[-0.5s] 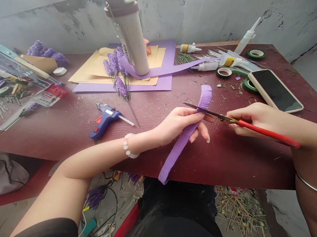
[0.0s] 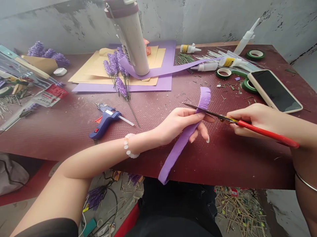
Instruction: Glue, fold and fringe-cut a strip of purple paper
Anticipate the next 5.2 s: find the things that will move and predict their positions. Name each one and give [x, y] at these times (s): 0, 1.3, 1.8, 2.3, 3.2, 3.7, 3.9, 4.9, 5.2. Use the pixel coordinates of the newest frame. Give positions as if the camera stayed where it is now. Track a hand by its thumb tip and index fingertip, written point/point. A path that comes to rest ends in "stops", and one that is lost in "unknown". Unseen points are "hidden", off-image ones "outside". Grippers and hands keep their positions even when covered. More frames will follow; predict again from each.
purple paper strip: [186, 134] [183, 131] [184, 136] [179, 135] [182, 131] [179, 134] [180, 136] stops
red and yellow handled scissors: [234, 121] [230, 117] [227, 119] [229, 119] [227, 114] [224, 113] [222, 113] [226, 118] [227, 118]
left hand: [212, 112]/[215, 126] [206, 105]/[200, 117] [229, 115]/[208, 128] [222, 109]/[211, 125] [208, 110]/[206, 120] [197, 103]/[197, 112] [200, 106]/[199, 115] [205, 109]/[204, 121] [208, 108]/[203, 122]
right hand: [225, 133]/[241, 131] [219, 133]/[219, 116] [213, 134]/[224, 125] [219, 130]/[235, 128] [210, 129]/[226, 117] [211, 128]/[219, 112] [210, 127]/[217, 113] [219, 123]/[230, 126] [218, 124]/[231, 127]

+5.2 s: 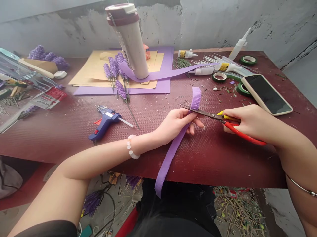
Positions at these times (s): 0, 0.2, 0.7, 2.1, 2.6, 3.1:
purple paper strip: [178, 140] [177, 140] [176, 138] [173, 137] [171, 140] [173, 140]
left hand: [204, 110]/[199, 123] [200, 109]/[197, 121] [196, 108]/[194, 117] [205, 112]/[202, 125] [208, 110]/[204, 126] [199, 106]/[199, 118]
right hand: [214, 125]/[226, 128] [210, 126]/[222, 123] [207, 128]/[218, 117] [205, 131]/[229, 132] unknown

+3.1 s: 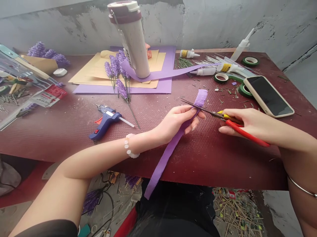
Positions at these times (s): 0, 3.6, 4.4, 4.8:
red and yellow handled scissors: [224, 118] [216, 106] [216, 106] [209, 104]
smartphone in a cream case: [268, 96] [257, 95] stops
left hand: [202, 106]/[202, 119] [208, 119]/[198, 125] [200, 113]/[195, 120] [200, 99]/[182, 113]
right hand: [210, 130]/[224, 129] [255, 101]/[259, 100] unknown

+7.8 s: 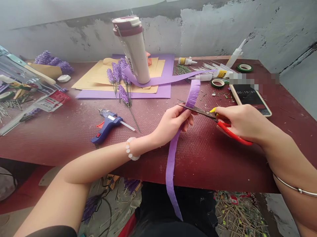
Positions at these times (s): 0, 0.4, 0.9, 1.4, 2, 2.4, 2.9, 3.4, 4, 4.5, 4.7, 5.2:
red and yellow handled scissors: [216, 118] [216, 117] [218, 118] [220, 119] [225, 121] [220, 119] [216, 117] [214, 117] [217, 118] [223, 121] stops
left hand: [193, 108]/[193, 117] [194, 109]/[191, 119] [194, 108]/[190, 119] [197, 108]/[194, 118] [197, 107]/[201, 119] [198, 107]/[194, 117] [188, 102]/[184, 113] [196, 107]/[191, 117] [203, 106]/[195, 119] [203, 110]/[201, 121] stops
right hand: [215, 121]/[216, 123] [217, 121]/[218, 122] [218, 121]/[221, 123] [218, 121]/[221, 124] [222, 129]/[233, 130] [206, 128]/[226, 130] [203, 136]/[213, 120] [200, 134]/[212, 121] [212, 124]/[223, 124] [214, 131]/[230, 130] [214, 132]/[230, 130] [217, 132]/[231, 130]

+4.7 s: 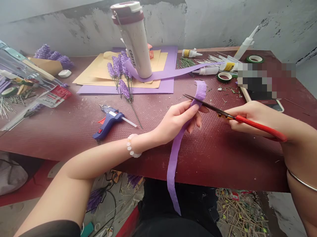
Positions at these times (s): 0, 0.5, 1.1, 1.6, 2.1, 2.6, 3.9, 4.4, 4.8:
red and yellow handled scissors: [231, 117] [231, 117] [226, 113] [222, 112] [223, 113] [226, 115] [228, 113] [223, 112] [224, 113]
left hand: [208, 103]/[208, 116] [210, 104]/[208, 117] [197, 99]/[197, 110] [198, 102]/[194, 114] [200, 103]/[199, 116] [204, 104]/[203, 116] [198, 100]/[201, 111] [199, 102]/[196, 114] [200, 102]/[199, 113]
right hand: [220, 129]/[238, 127] [224, 129]/[240, 127] [212, 129]/[222, 121] [206, 127]/[220, 117] [217, 118]/[222, 118] [218, 122]/[233, 123] [213, 125]/[226, 120] [207, 124]/[223, 116] [214, 120]/[224, 118]

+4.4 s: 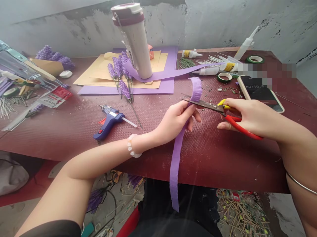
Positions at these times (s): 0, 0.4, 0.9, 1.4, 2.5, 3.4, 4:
red and yellow handled scissors: [223, 112] [224, 114] [227, 115] [234, 117] [224, 112] [225, 112] [227, 114]
left hand: [199, 103]/[196, 114] [201, 102]/[199, 113] [203, 103]/[202, 114] [212, 105]/[209, 116] [199, 102]/[199, 114] [201, 103]/[200, 114] [206, 104]/[200, 118]
right hand: [208, 124]/[223, 117] [214, 120]/[224, 119] [220, 120]/[230, 122] [225, 128]/[244, 126] [208, 127]/[218, 115] [209, 128]/[218, 116] [219, 120]/[227, 120]

